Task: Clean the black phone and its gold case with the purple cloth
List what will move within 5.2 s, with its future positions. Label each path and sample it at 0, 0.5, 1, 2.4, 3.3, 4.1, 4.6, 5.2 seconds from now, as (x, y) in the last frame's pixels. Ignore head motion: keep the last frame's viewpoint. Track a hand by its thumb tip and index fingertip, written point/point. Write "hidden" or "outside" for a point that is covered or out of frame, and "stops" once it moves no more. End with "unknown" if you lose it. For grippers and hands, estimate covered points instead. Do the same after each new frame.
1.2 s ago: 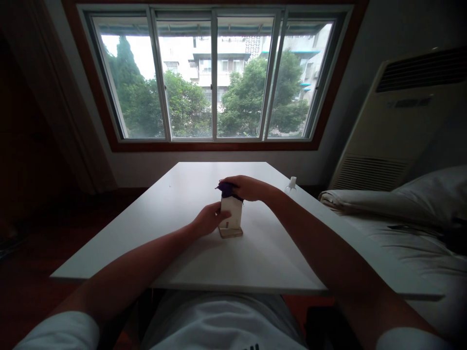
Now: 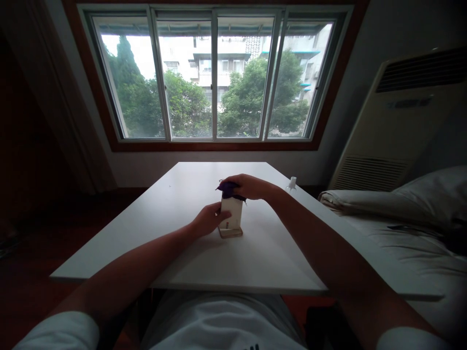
smartphone with black screen and pale gold back: (231, 210) (231, 212) (231, 212) (232, 216) (231, 221) (235, 224) stops
purple cloth: (229, 190) (226, 192) (233, 191) (230, 192) (246, 194) (250, 199) stops
left hand: (230, 213)/(231, 209) (232, 215)/(230, 213) (233, 215)/(231, 215) (234, 218)/(234, 218) (231, 214)/(248, 216) (236, 212)/(254, 225) stops
right hand: (235, 192)/(220, 188) (227, 194)/(225, 194) (232, 189)/(221, 188) (231, 191)/(220, 192) (244, 187)/(236, 189) (249, 195)/(242, 192) (249, 194)/(242, 194) (247, 194)/(241, 197)

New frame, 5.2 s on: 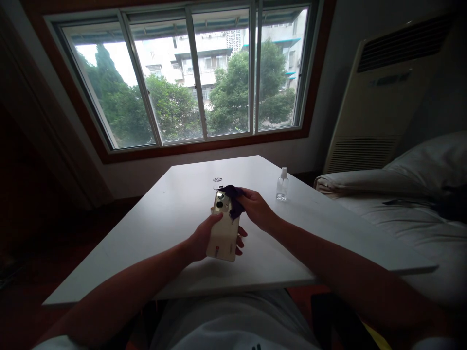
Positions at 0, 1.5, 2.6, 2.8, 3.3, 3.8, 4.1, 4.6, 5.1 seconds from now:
right hand: (231, 193)/(227, 196) (226, 210)/(227, 199) (227, 205)/(226, 200) (227, 207)/(226, 200) (229, 206)/(226, 201) (230, 209)/(225, 201) (230, 209)/(226, 201) (230, 211)/(226, 201) (232, 200)/(228, 200)

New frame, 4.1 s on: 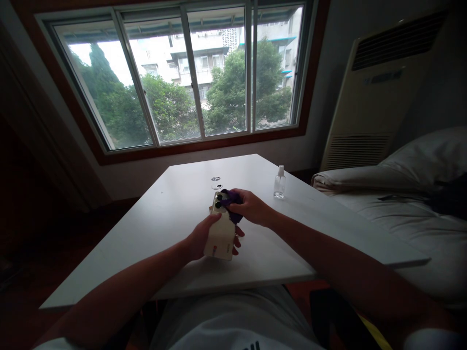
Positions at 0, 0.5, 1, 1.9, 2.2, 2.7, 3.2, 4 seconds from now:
right hand: (227, 207)/(223, 199) (227, 208)/(224, 199) (229, 198)/(224, 198) (230, 193)/(224, 196) (228, 194)/(224, 198) (227, 202)/(224, 200) stops

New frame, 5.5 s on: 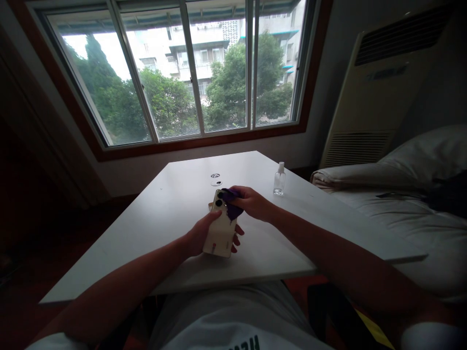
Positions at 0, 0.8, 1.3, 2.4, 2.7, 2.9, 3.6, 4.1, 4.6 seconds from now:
purple cloth: (232, 203) (232, 203) (233, 204) (233, 204) (234, 204) (233, 204) (237, 205) (236, 202) (237, 188)
left hand: (220, 209)/(240, 224) (220, 209)/(240, 224) (220, 209)/(240, 225) (221, 209)/(240, 225) (221, 209)/(240, 225) (222, 209)/(240, 227) (221, 208)/(241, 224) (221, 208)/(240, 222) (220, 208)/(239, 213)
right hand: (226, 199)/(224, 198) (225, 200)/(223, 198) (226, 202)/(223, 199) (227, 194)/(224, 198) (228, 200)/(224, 199) (227, 201)/(224, 199) (229, 199)/(224, 199) (231, 189)/(228, 199) (239, 179)/(235, 182)

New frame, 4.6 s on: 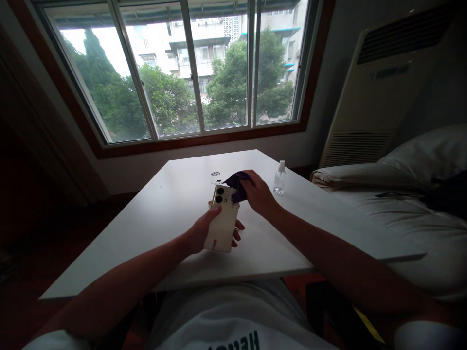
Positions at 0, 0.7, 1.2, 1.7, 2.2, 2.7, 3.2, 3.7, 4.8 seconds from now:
smartphone with black screen and pale gold back: (222, 219) (223, 205) (227, 210) (221, 210) (210, 203) (210, 204) (211, 209) (215, 211) (218, 218)
purple cloth: (239, 186) (245, 182) (230, 191) (227, 218) (227, 218) (229, 209) (234, 201) (245, 199) (241, 200)
left hand: (222, 206)/(240, 210) (221, 217)/(222, 192) (222, 222)/(226, 201) (221, 220)/(221, 198) (211, 211)/(208, 197) (211, 214)/(207, 200) (213, 218)/(210, 205) (218, 220)/(218, 204) (226, 229)/(221, 209)
right hand: (241, 177)/(237, 180) (248, 168)/(238, 173) (229, 191)/(225, 188) (235, 182)/(234, 184) (235, 203)/(230, 199) (235, 202)/(230, 203) (235, 190)/(238, 191) (240, 177)/(243, 180) (238, 181)/(239, 183)

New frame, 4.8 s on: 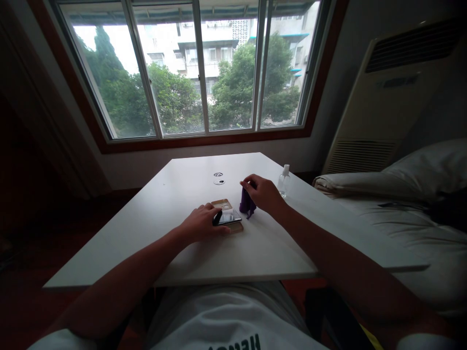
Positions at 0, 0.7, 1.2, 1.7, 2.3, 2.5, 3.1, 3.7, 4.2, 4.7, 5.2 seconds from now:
smartphone with black screen and pale gold back: (223, 218) (223, 217) (220, 214) (221, 219) (214, 223) stops
purple cloth: (247, 201) (254, 211) (259, 225) (250, 209) (230, 210) (229, 210) (220, 194) (215, 224) (215, 202) (214, 200) (216, 220)
left hand: (229, 229)/(225, 210) (228, 228)/(226, 211) (223, 226)/(221, 203) (229, 227)/(226, 203) (227, 209)/(227, 205) (225, 205)/(224, 206) (201, 189)/(204, 191) (195, 236)/(204, 232) (194, 196)/(197, 196) (197, 189)/(198, 187) (197, 220)/(202, 220)
right hand: (243, 182)/(244, 184) (247, 194)/(246, 196) (243, 214)/(237, 215) (241, 186)/(240, 182) (239, 191)/(233, 176) (240, 189)/(235, 176) (242, 186)/(239, 177) (246, 230)/(235, 224) (238, 191)/(234, 189) (237, 189)/(236, 186) (237, 213)/(235, 212)

